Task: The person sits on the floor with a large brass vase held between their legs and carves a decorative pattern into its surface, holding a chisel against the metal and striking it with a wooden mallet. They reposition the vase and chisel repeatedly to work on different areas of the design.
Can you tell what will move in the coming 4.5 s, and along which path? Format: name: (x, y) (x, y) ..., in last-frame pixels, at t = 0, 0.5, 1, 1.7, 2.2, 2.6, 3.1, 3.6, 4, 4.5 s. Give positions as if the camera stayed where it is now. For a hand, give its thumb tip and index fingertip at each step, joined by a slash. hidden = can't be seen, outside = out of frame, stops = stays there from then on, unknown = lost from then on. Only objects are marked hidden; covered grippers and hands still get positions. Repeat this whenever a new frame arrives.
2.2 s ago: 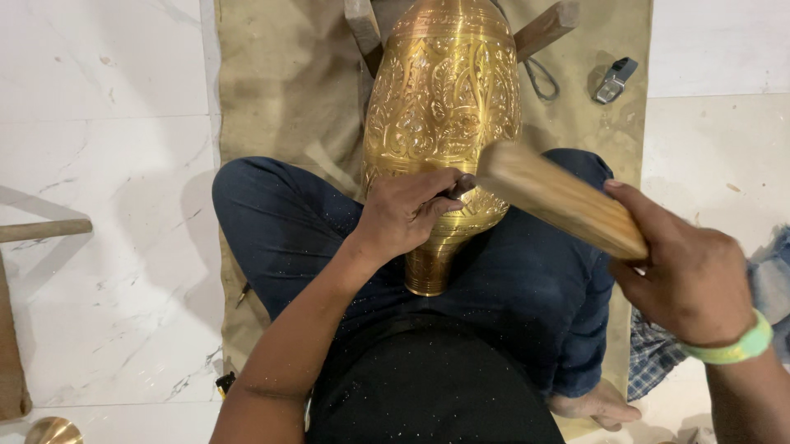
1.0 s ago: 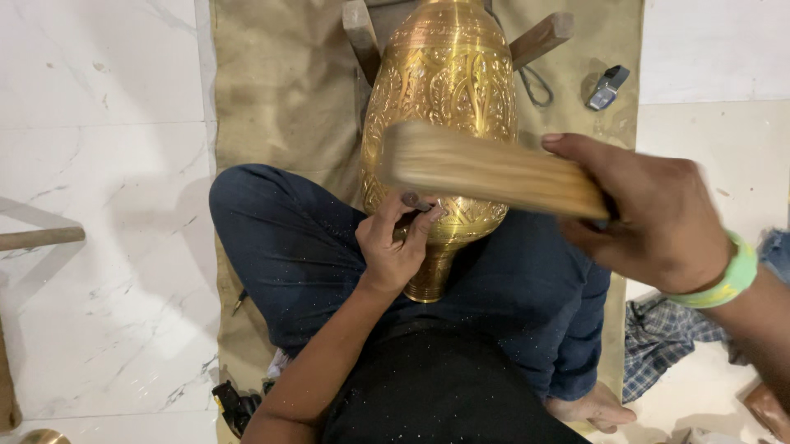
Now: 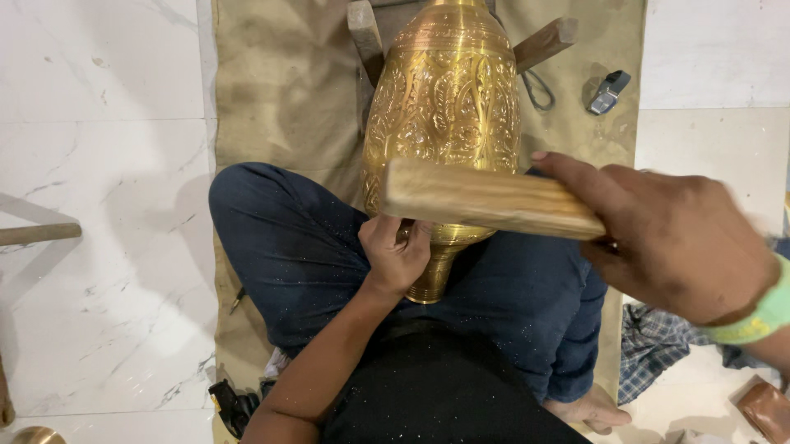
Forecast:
wooden mallet stick: (525, 203) (536, 200) (564, 155) (590, 190) (596, 187) (551, 197) (543, 183) (548, 193) (600, 156) (671, 190)
dark metal chisel: (406, 227) (417, 213) (422, 203) (422, 193) (428, 194) (429, 200) (436, 192) (437, 195) (433, 190) (447, 196)
left hand: (433, 209)/(423, 193) (441, 211)/(427, 193) (438, 210)/(419, 192) (437, 205)/(423, 177) (441, 206)/(426, 182) (442, 205)/(430, 180) (446, 205)/(435, 178) (441, 202)/(433, 179) (444, 206)/(431, 180) (451, 210)/(446, 182)
right hand: (595, 228)/(561, 167) (595, 225)/(563, 170) (581, 234)/(564, 136) (526, 232)/(559, 185) (566, 217)/(564, 138) (598, 230)/(571, 153) (599, 238)/(574, 161) (596, 239)/(574, 151) (583, 220)/(596, 133) (582, 239)/(596, 186)

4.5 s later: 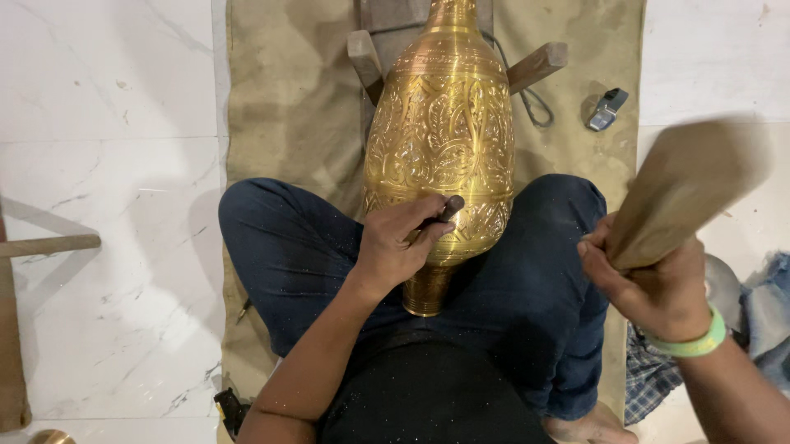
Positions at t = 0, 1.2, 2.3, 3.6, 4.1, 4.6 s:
wooden mallet stick: (667, 207) (577, 222) (577, 220) (529, 211) (635, 253) (572, 231)
dark metal chisel: (447, 211) hidden (219, 280) (347, 137) (423, 172) (418, 182)
left hand: (451, 225)/(446, 198) (210, 331)/(196, 332) (232, 276)/(229, 271) (357, 135)/(363, 135) (441, 202)/(430, 170) (436, 200)/(420, 174)
right hand: (580, 254)/(592, 203) (560, 260)/(588, 229) (557, 262)/(581, 230) (512, 231)/(523, 185) (554, 270)/(603, 247) (516, 267)/(552, 243)

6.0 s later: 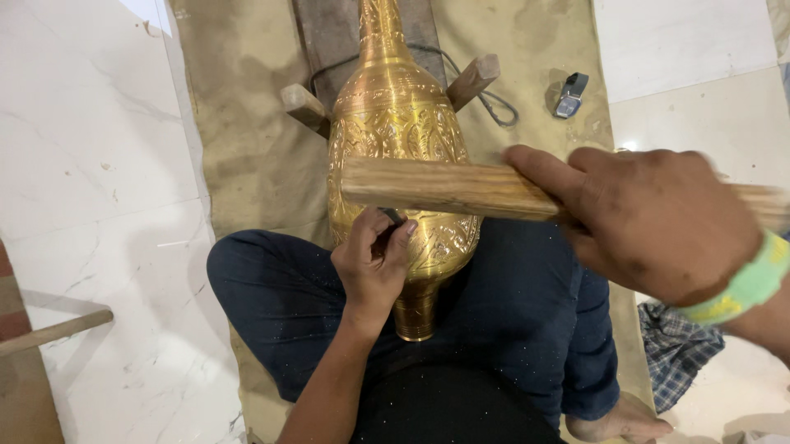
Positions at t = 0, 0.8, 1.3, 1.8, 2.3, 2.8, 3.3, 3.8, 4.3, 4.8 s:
wooden mallet stick: (518, 195) (488, 183) (516, 200) (524, 200) (512, 133) (562, 154) (647, 223) (546, 236) (603, 229) (556, 237)
dark metal chisel: (395, 217) (395, 210) (403, 217) (410, 214) (402, 203) (419, 196) (439, 204) (445, 206) stops
left hand: (413, 223)/(391, 210) (413, 224)/(394, 206) (416, 225)/(400, 212) (420, 222)/(404, 203) (422, 216)/(398, 192) (427, 224)/(415, 190) (433, 233)/(438, 197) (434, 230)/(444, 195) (433, 234)/(447, 202) (432, 231)/(452, 205)
right hand: (550, 224)/(505, 152) (554, 230)/(509, 148) (563, 241)/(514, 162) (573, 240)/(532, 157) (558, 220)/(531, 120) (551, 229)/(576, 153) (550, 258)/(590, 201) (559, 294)/(596, 220) (551, 303)/(585, 223) (548, 296)/(591, 219)

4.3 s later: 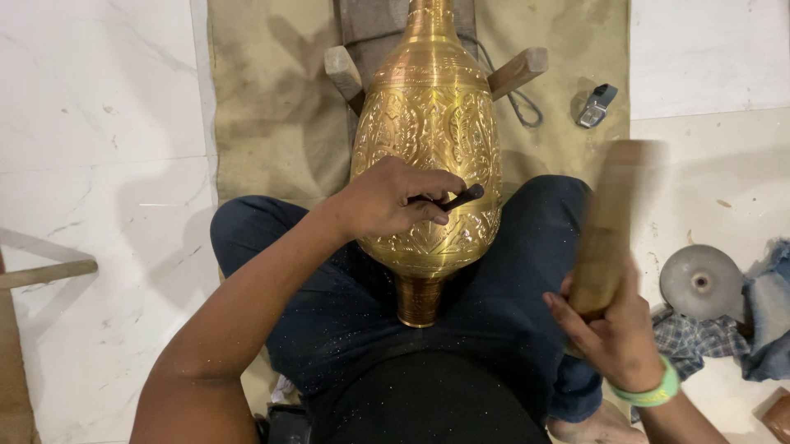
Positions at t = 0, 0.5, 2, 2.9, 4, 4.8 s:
wooden mallet stick: (607, 241) (562, 242) (629, 252) (535, 197) (542, 168) (537, 205)
dark metal chisel: (460, 199) (462, 200) (412, 185) (416, 206) (423, 200) (433, 196)
left hand: (443, 222)/(462, 192) (442, 219)/(467, 196) (423, 212)/(415, 181) (430, 215)/(415, 199) (430, 220)/(422, 197) (436, 216)/(431, 189)
right hand: (546, 306)/(590, 232) (545, 299)/(599, 228) (537, 285)/(583, 249) (581, 227)/(559, 160) (581, 248)/(560, 171) (594, 266)/(579, 185)

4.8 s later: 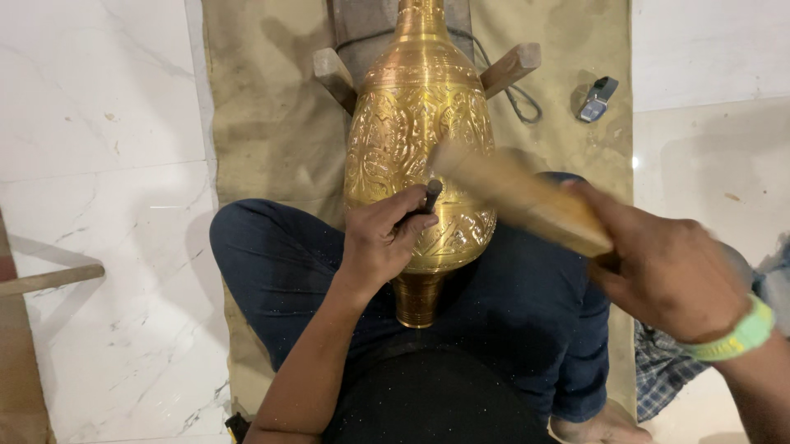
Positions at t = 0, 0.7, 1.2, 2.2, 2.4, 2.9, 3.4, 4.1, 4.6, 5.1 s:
wooden mallet stick: (537, 203) (591, 138) (576, 154) (523, 189) (539, 203) (530, 216) (589, 153) (559, 194) (567, 230) (579, 238)
dark metal chisel: (431, 196) (432, 184) (412, 184) (411, 192) (420, 199) (442, 199) (409, 197) (427, 204) (443, 209) (433, 193)
left hand: (434, 217)/(428, 189) (440, 205)/(430, 176) (431, 201)/(412, 174) (425, 207)/(410, 182) (428, 211)/(416, 187) (434, 215)/(438, 186) (426, 215)/(409, 191) (431, 226)/(425, 195) (431, 223)/(444, 199) (432, 216)/(425, 191)
right hand: (596, 264)/(579, 183) (595, 229)/(606, 137) (599, 223)/(615, 148) (576, 231)/(559, 156) (584, 239)/(567, 162) (562, 262)/(579, 198) (554, 231)/(593, 163) (570, 259)/(573, 179) (550, 262)/(583, 216) (533, 286)/(564, 256)

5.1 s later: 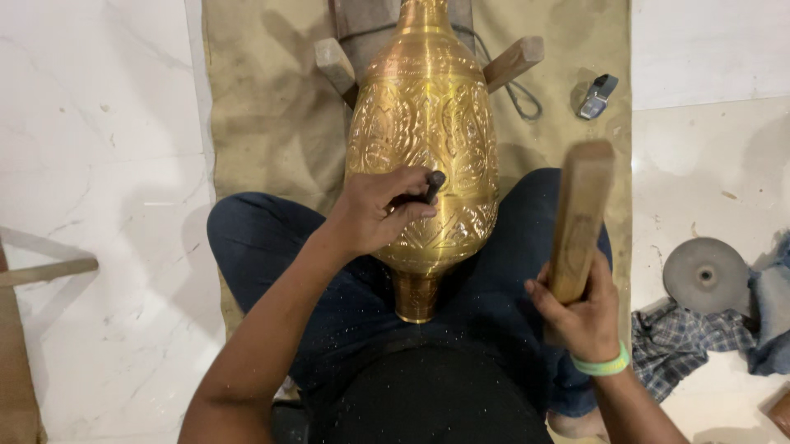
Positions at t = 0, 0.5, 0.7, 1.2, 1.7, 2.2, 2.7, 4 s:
wooden mallet stick: (578, 234) (551, 214) (655, 209) (633, 236) (588, 244) (587, 245) (539, 189) (522, 184)
dark metal chisel: (433, 187) (448, 190) (452, 190) (468, 200) (439, 148) (318, 177) (361, 137) hidden
left hand: (432, 211)/(426, 185) (440, 215)/(448, 177) (433, 206)/(452, 176) (446, 214)/(472, 189) (433, 172)/(444, 150) (330, 184)/(322, 166) (374, 126)/(380, 119) (366, 132)/(381, 123)
right hand: (532, 283)/(563, 252) (560, 276)/(586, 209) (568, 279)/(613, 232) (565, 294)/(607, 255) (549, 292)/(581, 264) (564, 259)/(574, 241) (524, 202)/(520, 166) (505, 170)/(498, 156)

